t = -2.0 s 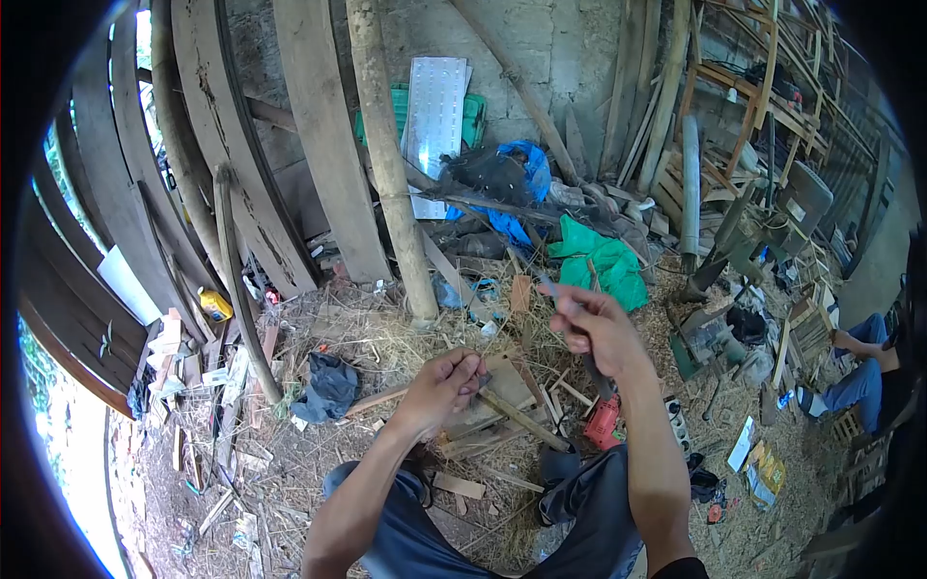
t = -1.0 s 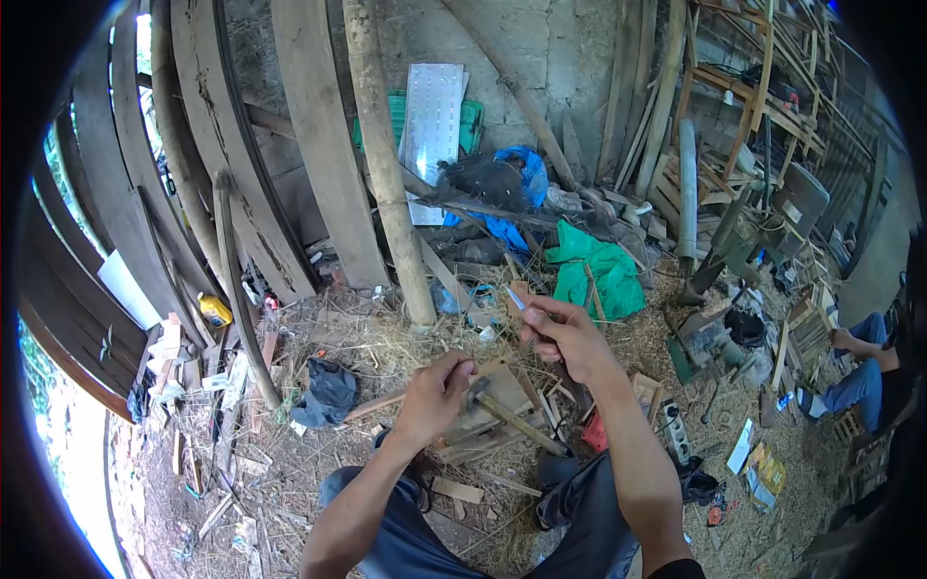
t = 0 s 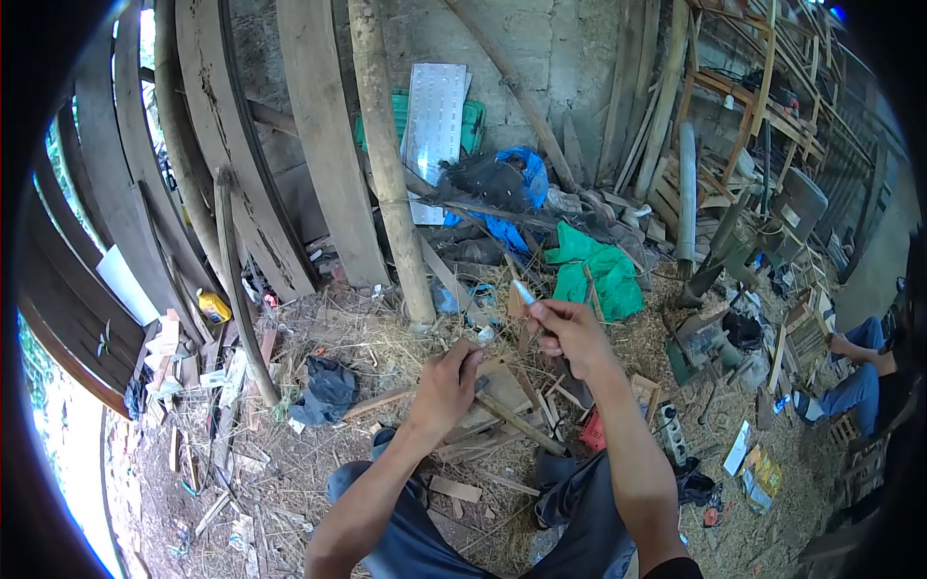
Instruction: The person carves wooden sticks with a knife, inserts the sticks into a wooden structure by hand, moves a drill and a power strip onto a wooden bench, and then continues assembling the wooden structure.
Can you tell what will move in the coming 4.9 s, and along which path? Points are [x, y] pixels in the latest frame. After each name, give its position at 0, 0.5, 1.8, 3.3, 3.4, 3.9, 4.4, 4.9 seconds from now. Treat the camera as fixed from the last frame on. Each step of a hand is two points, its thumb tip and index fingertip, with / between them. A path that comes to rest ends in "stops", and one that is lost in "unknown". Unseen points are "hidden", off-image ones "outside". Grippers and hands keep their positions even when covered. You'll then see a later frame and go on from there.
carving knife: [553, 331] [559, 323] [530, 328] [556, 328] [534, 350] [566, 325] [530, 348] [533, 346]
thin wooden stick: [482, 349] [468, 332] [484, 354] [494, 367] [499, 361] [490, 368] [492, 361] [498, 364]
left hand: [478, 357]/[476, 355] [468, 332]/[474, 334] [485, 358]/[486, 345] [489, 377]/[494, 365] [488, 374]/[494, 363] [483, 373]/[490, 362] [483, 367]/[494, 357] [488, 367]/[499, 357]
right hand: [532, 310]/[522, 314] [535, 314]/[540, 321] [523, 320]/[519, 319] [540, 320]/[542, 339] [518, 341]/[523, 356] [549, 309]/[548, 328] [513, 339]/[516, 349] [515, 344]/[519, 352]

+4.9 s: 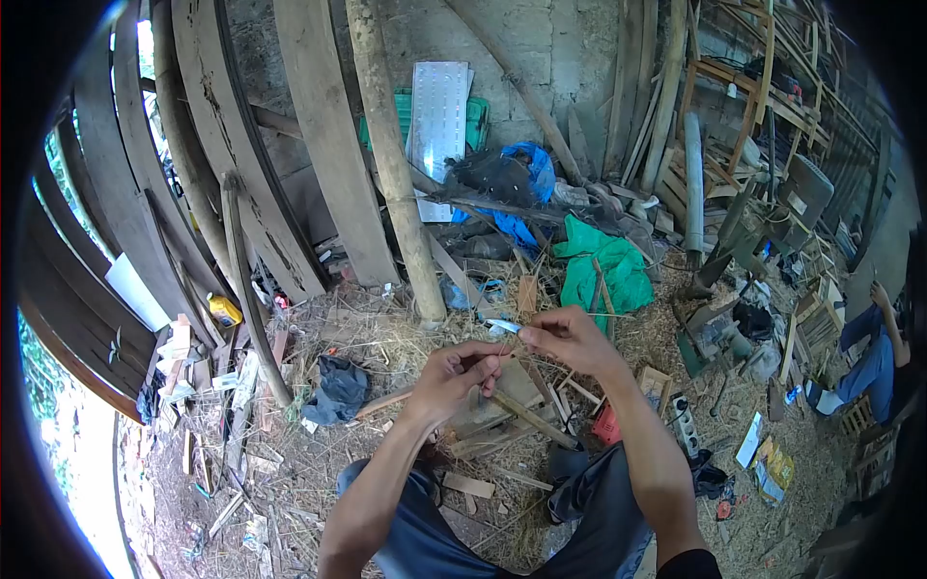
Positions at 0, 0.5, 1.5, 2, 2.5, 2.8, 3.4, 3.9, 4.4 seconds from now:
carving knife: [542, 339] [556, 316] [594, 307] [531, 344] [531, 347] [526, 350] [583, 331] [531, 343] [545, 336]
right hand: [523, 337]/[528, 345] [536, 313]/[539, 325] [582, 285]/[582, 305] [518, 336]/[512, 341] [519, 331]/[507, 332] [512, 338]/[507, 347] [567, 294]/[554, 293] [516, 336]/[507, 337] [526, 322]/[531, 339]

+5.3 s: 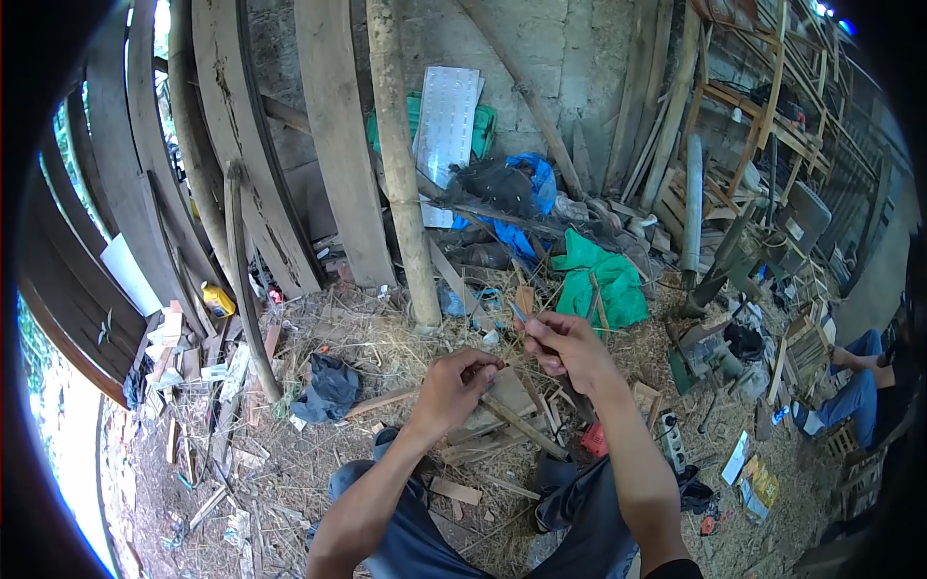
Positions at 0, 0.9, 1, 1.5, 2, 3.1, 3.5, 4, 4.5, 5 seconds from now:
carving knife: [550, 349] [605, 330] [570, 342] [573, 327] [543, 347] [568, 323] [576, 325] [545, 331] [548, 324] [561, 317]
left hand: [491, 368]/[494, 362] [478, 372]/[482, 368] [479, 363]/[486, 361] [499, 373]/[503, 370] [498, 367]/[501, 362] [490, 363]/[491, 357] [501, 379]/[500, 370] [493, 353]/[502, 333] [496, 361]/[507, 343] [502, 363]/[514, 343]
right hand: [532, 326]/[521, 328] [595, 302]/[588, 306] [554, 315]/[543, 319] [560, 306]/[552, 318] [530, 329]/[522, 339] [559, 316]/[550, 323] [568, 297]/[553, 301] [536, 322]/[528, 332] [531, 325]/[539, 331] [547, 316]/[552, 319]

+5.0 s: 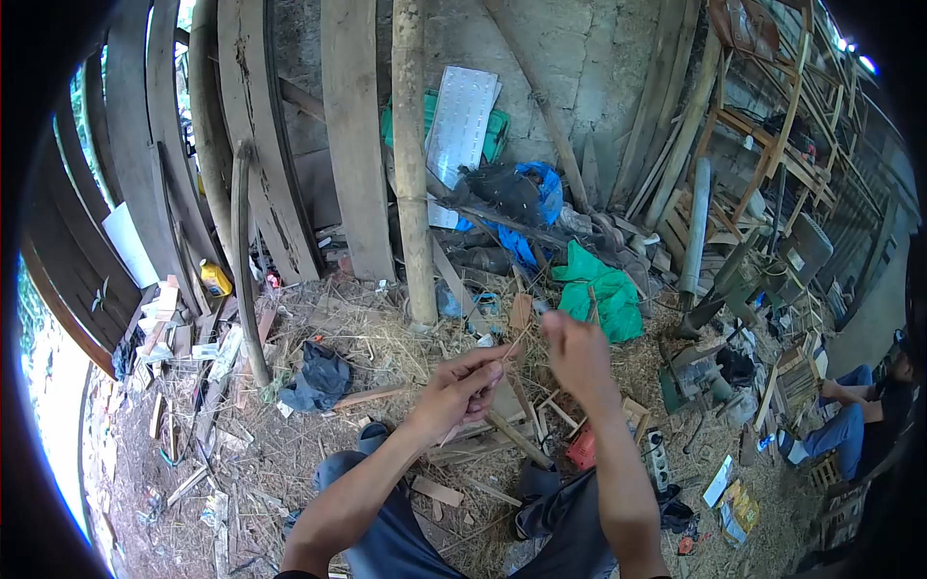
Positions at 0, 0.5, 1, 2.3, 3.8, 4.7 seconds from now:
carving knife: [561, 327] [524, 348] [562, 351] [541, 341] [579, 334] [544, 343]
thin wooden stick: [495, 368] [479, 379] [475, 365] [484, 374] [485, 387] [480, 382]
left hand: [500, 367]/[513, 348] [494, 355]/[506, 348] [487, 352]/[500, 333] [492, 371]/[507, 335] [495, 379]/[513, 343] [493, 369]/[510, 339]
right hand: [547, 324]/[551, 328] [513, 346]/[522, 346] [546, 334]/[547, 341] [530, 341]/[537, 345] [569, 322]/[570, 327] [532, 340]/[545, 345]

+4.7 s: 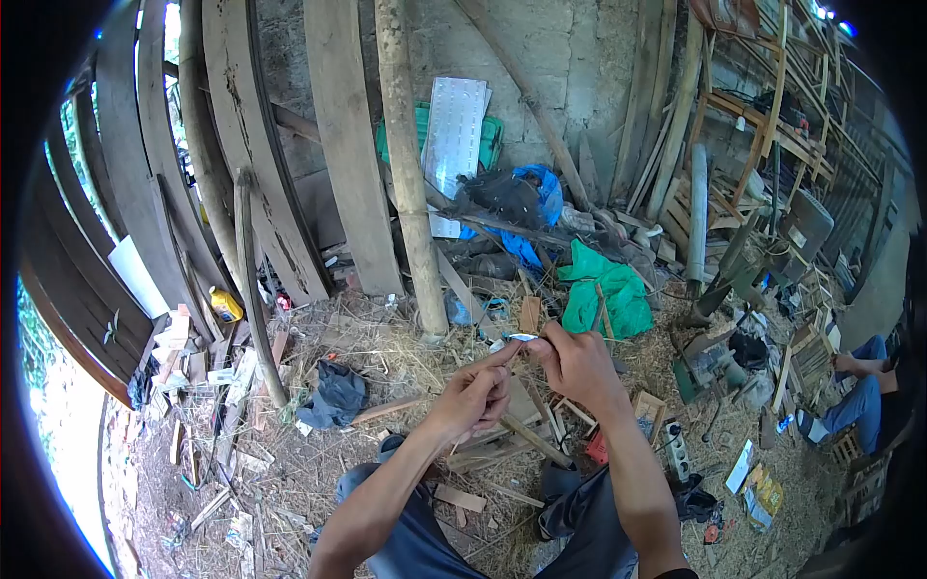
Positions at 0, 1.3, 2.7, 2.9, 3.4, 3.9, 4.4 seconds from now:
carving knife: [549, 343] [564, 335] [532, 362] [540, 363] [571, 333] [536, 355] [554, 345]
thin wooden stick: [490, 386] [461, 336] [504, 364] [510, 364] [510, 368] [510, 359] [513, 367]
left hand: [501, 372]/[516, 342] [459, 332]/[463, 326] [504, 367]/[504, 364] [509, 369]/[505, 364] [512, 374]/[506, 372] [506, 362]/[502, 359] [512, 367]/[508, 366]
right hand: [537, 341]/[550, 345] [547, 342]/[552, 331] [516, 355]/[507, 356] [524, 350]/[517, 358] [557, 322]/[551, 330] [524, 342]/[515, 345] [539, 332]/[530, 336]

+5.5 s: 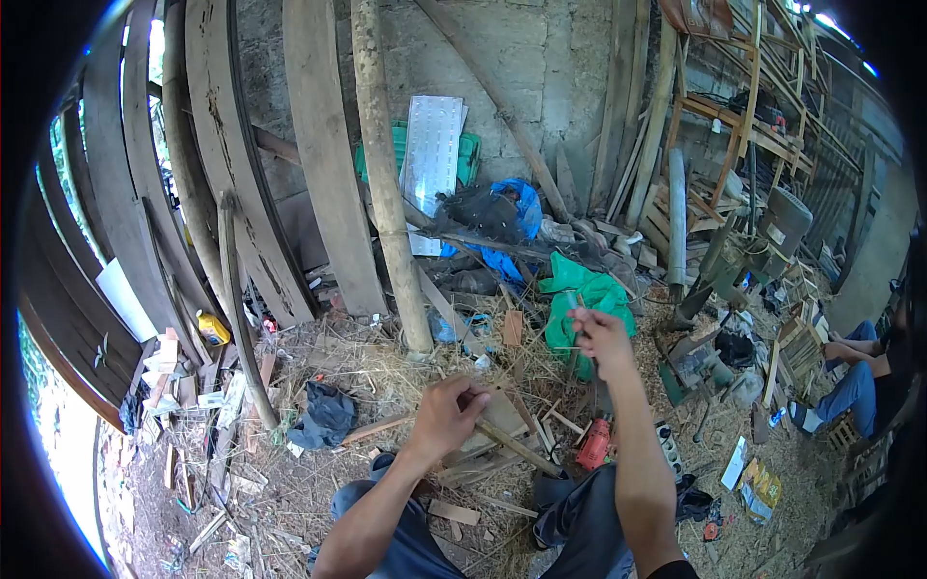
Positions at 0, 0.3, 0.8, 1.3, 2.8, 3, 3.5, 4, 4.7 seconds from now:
carving knife: [591, 350] [560, 353] [516, 372] [532, 361] [527, 364] [555, 341] [537, 354] [538, 369] [504, 377]
thin wooden stick: [485, 394] [481, 380] [489, 372] [493, 379] [497, 366] [492, 377] [479, 342] [463, 403] [479, 371]
left hand: [487, 398]/[481, 395] [480, 385]/[473, 382] [489, 378]/[485, 372] [492, 386]/[491, 382] [493, 373]/[489, 371] [490, 378]/[487, 375] [478, 347]/[476, 342] [466, 410]/[460, 403] [476, 375]/[474, 373]
right hand: [579, 310]/[570, 317] [553, 320]/[538, 329] [507, 352]/[497, 362] [518, 345]/[508, 354] [515, 348]/[506, 356] [546, 324]/[536, 332] [526, 324]/[517, 330] [535, 339]/[526, 331] [495, 362]/[486, 364]

